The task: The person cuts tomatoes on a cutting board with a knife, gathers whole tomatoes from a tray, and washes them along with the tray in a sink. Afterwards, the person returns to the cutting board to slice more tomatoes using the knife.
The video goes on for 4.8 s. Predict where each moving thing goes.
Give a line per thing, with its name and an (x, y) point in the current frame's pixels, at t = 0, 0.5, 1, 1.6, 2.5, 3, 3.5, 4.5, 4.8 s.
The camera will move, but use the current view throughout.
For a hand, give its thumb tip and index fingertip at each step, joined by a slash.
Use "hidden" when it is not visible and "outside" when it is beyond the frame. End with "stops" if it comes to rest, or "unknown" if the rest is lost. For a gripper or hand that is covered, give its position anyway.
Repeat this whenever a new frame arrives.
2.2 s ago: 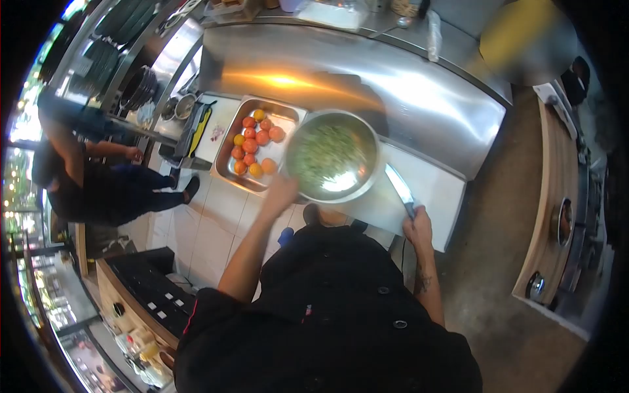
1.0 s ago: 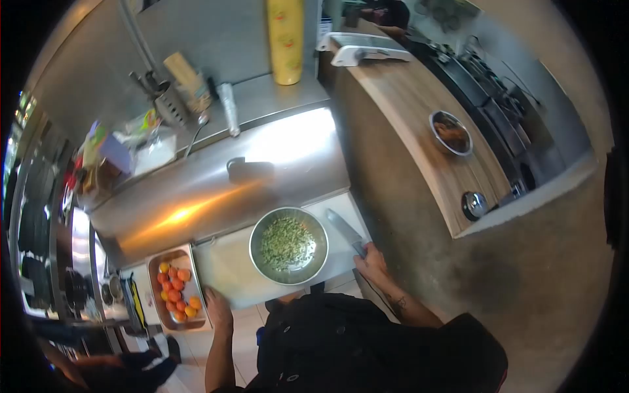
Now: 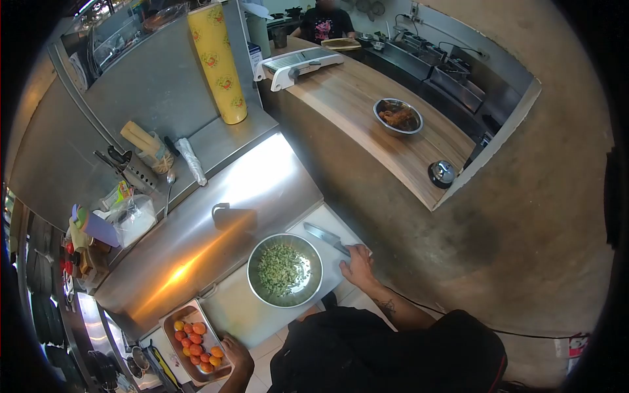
chef's knife: (327, 238) (332, 240) (332, 240) (332, 240) (332, 240) (332, 240) (324, 237) (270, 297) (265, 305)
pale orange-red tomato: (200, 328) (200, 328) (200, 328) (200, 328) (200, 328) (200, 328) (200, 328) (190, 332) (194, 345)
right hand: (343, 264)/(347, 247) (359, 215)/(363, 205) (391, 152)/(393, 150) (356, 197)/(356, 194) unknown

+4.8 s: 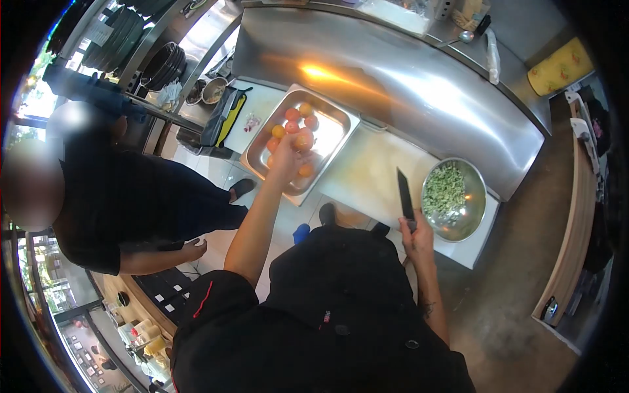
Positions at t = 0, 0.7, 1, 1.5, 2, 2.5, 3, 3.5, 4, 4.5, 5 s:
chef's knife: (406, 198) (413, 198) (408, 197) (392, 186) (384, 182) (383, 183) (388, 209) (392, 196) (388, 176) (381, 188) (376, 192)
pale orange-red tomato: (304, 140) (372, 177) (376, 175) (380, 175) (381, 175) (371, 171) (372, 167) (399, 163) stops
orange tomato: (306, 170) (306, 170) (306, 170) (306, 170) (306, 170) (306, 170) (306, 170) (305, 167) (354, 176) (368, 179) (367, 180)
left hand: (295, 135)/(306, 134) (374, 174)/(369, 164) (377, 176)/(373, 166) (375, 178)/(372, 171) (377, 177)/(374, 173) (363, 170)/(365, 164) (369, 174)/(367, 157) (309, 174)/(306, 161) (354, 184)/(353, 167) (366, 186)/(363, 174) (364, 186)/(363, 174)
right hand: (404, 220)/(408, 212) (407, 217)/(411, 221) (406, 218)/(409, 220) (392, 209)/(396, 210) (383, 207)/(389, 208) (386, 204)/(389, 208) (393, 228)/(395, 231) (393, 218)/(395, 223) (388, 197)/(391, 199) (383, 215)/(388, 215) (379, 219)/(384, 217)

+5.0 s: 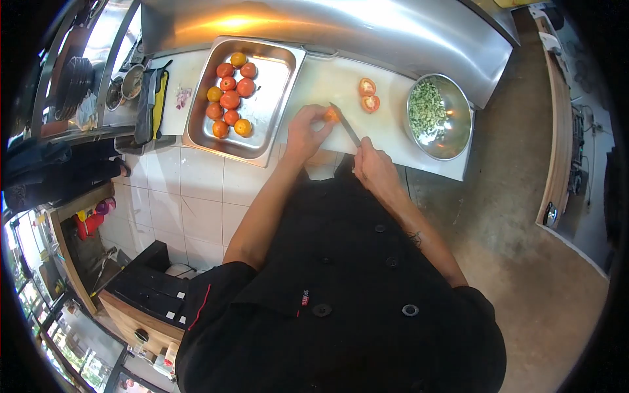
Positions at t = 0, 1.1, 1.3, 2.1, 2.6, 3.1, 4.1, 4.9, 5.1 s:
chef's knife: (346, 126) (331, 109) (340, 123) (357, 108) (350, 110) (339, 108) (359, 114) (366, 121) (362, 120)
orange tomato: (332, 115) (332, 113) (328, 110) (339, 99) (325, 86) (351, 64) stops
left hand: (332, 122)/(327, 110) (332, 120)/(326, 110) (323, 114)/(320, 105) (343, 109)/(333, 92) (335, 93)/(320, 80) (239, 100)/(225, 95) (235, 69)/(223, 68) (239, 70)/(226, 56) (236, 69)/(221, 58)
right hand: (360, 155)/(364, 151) (343, 139)/(349, 138) (352, 144)/(358, 146) (371, 132)/(374, 132) (360, 131)/(365, 128) (351, 132)/(356, 133) (367, 135)/(372, 144) (372, 142)/(376, 149) (369, 143)/(373, 150)

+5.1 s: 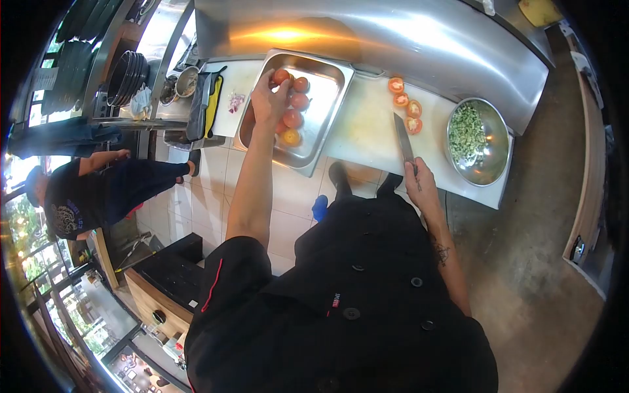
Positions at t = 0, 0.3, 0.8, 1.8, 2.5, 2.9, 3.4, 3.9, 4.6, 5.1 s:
chef's knife: (404, 140) (407, 142) (409, 134) (390, 139) (383, 130) (387, 124) (389, 117) (401, 122) (375, 116) (374, 106)
red tomato: hidden (282, 98) (359, 113) (377, 126) (380, 126) (381, 118) (376, 111) (368, 95) stops
left hand: (288, 82)/(274, 70) (287, 101)/(275, 90) (359, 120)/(352, 106) (379, 128)/(375, 124) (377, 127)/(372, 123) (378, 127)/(372, 116) (376, 112)/(364, 104) (353, 119)/(347, 109) (296, 123)/(287, 115) (292, 136)/(286, 120)
right hand: (409, 163)/(412, 171) (411, 165)/(415, 172) (412, 159)/(415, 166) (399, 165)/(404, 169) (389, 158)/(395, 158) (395, 147)/(400, 148) (396, 141)/(400, 143) (408, 148)/(412, 151) (379, 137)/(384, 144) (373, 129)/(377, 139)

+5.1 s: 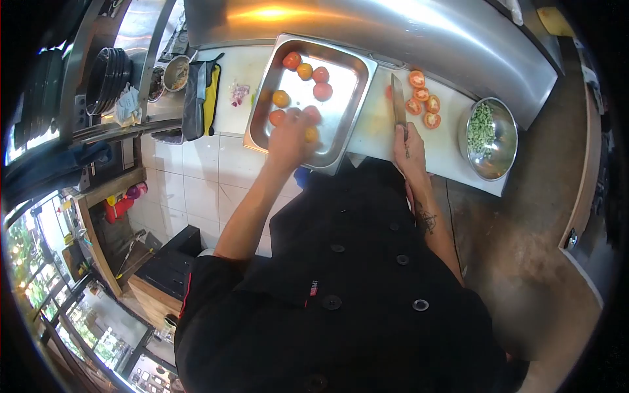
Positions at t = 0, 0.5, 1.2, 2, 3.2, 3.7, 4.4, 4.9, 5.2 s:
chef's knife: (399, 103) (365, 104) (359, 112) (372, 124) (366, 116) (364, 120) (343, 125) (374, 107) (400, 105)
large red tomato: (311, 116) (311, 116) (285, 99) (365, 109) (366, 108) (361, 101) (347, 92) (380, 84) hidden
round red tomato: (322, 91) (322, 91) (322, 91) (322, 91) (322, 91) (322, 91) (298, 87) (283, 88) (360, 116)
left hand: (314, 134)/(307, 117) (293, 129)/(298, 117) (288, 101)/(290, 96) (356, 114)/(364, 106) (359, 106)/(364, 102) (354, 100)/(362, 98) (291, 91)/(291, 81) (294, 92)/(289, 87) (364, 129)/(351, 120)
right hand: (399, 127)/(401, 136) (345, 123)/(355, 122) (327, 130)/(339, 131) (362, 148)/(366, 151) (351, 141)/(359, 140) (355, 139)/(359, 144) (343, 148)/(348, 154) (375, 133)/(379, 133) (402, 125)/(402, 114)

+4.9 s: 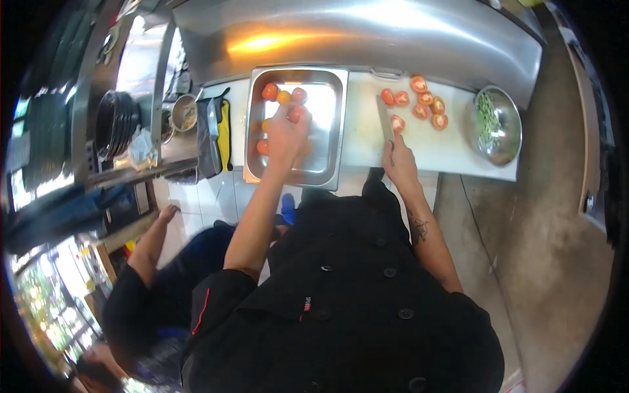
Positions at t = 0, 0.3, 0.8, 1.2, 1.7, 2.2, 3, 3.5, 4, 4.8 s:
chef's knife: (385, 120) (408, 113) (405, 116) (406, 119) (394, 121) (401, 125) (405, 135) (417, 131) (417, 126) (412, 132)
large red tomato: (388, 96) hidden hidden hidden hidden hidden (402, 88) stops
tomato half: (396, 124) hidden hidden hidden hidden hidden (422, 115) stops
round red tomato: (296, 115) (375, 133) (377, 132) (380, 132) (382, 132) (382, 135) (389, 133) stops
left hand: (311, 117)/(303, 113) (382, 142)/(368, 136) (395, 157)/(383, 144) (391, 145)/(383, 138) (386, 140)/(376, 135) (383, 140)/(378, 131) (390, 138)/(381, 132) (391, 154)/(386, 154) (390, 145)/(383, 142) (394, 132)/(387, 127)
right hand: (391, 145)/(394, 144) (414, 132)/(411, 122) (413, 135)/(415, 125) (417, 137)/(415, 116) (407, 139)/(409, 130) (414, 147)/(416, 145) (417, 159)/(421, 159) (424, 154)/(428, 155) (427, 151)/(430, 152) (422, 156)/(426, 157)

